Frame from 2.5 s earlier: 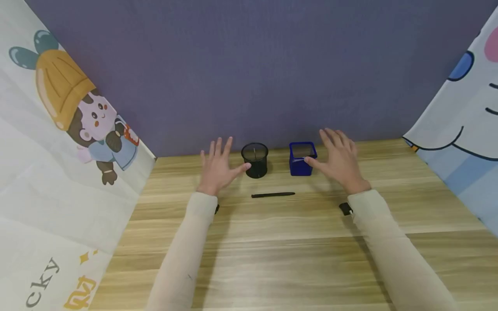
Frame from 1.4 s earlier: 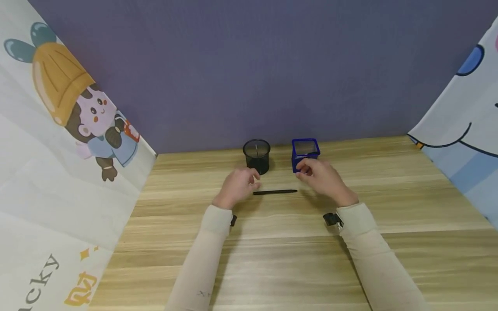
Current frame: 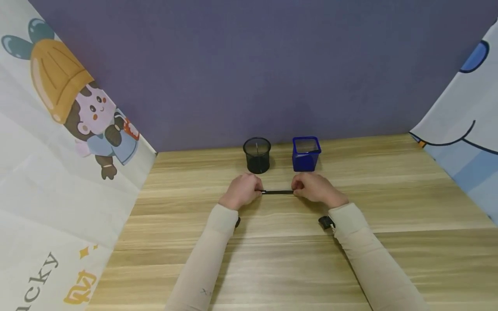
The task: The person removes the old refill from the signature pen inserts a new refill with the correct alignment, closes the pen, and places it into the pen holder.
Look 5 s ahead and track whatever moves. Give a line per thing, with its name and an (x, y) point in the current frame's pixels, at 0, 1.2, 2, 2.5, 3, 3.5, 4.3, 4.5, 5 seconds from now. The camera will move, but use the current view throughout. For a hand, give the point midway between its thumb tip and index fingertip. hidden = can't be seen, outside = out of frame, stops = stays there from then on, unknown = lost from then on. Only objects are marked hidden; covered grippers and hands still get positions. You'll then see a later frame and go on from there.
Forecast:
black pen barrel: (268, 192) (269, 192) (269, 182) (268, 177) stops
black pen tip section: (289, 192) (290, 193) (291, 179) (291, 174) stops
left hand: (264, 194) (265, 193) (267, 185) (265, 180) stops
right hand: (296, 193) (297, 195) (298, 180) stops

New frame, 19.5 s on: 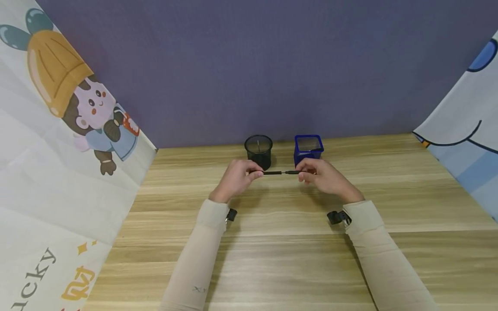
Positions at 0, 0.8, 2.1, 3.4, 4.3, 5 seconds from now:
black pen barrel: (268, 173) (265, 172) (261, 171) (261, 180) (261, 190) (261, 190)
left hand: (266, 174) (263, 173) (258, 171) (260, 180) (260, 192) (261, 193)

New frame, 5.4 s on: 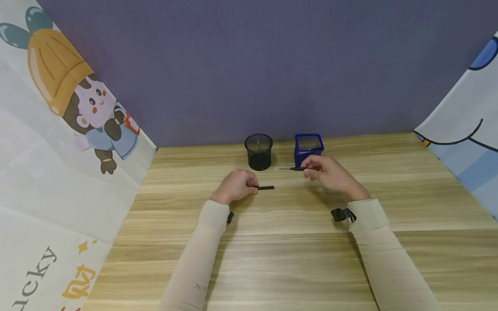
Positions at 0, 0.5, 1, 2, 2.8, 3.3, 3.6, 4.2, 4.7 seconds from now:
black pen tip section: (300, 169) (300, 169) (297, 170) (292, 175) (293, 174) stops
thin pen refill: (289, 168) (288, 169) (285, 170) (280, 175) (279, 174) (278, 174) (276, 174) stops
left hand: (260, 190) (261, 182) (269, 174) (274, 177) (270, 176) (267, 176) (266, 176) stops
right hand: (307, 170) (306, 171) (303, 173) (296, 176) (299, 175) stops

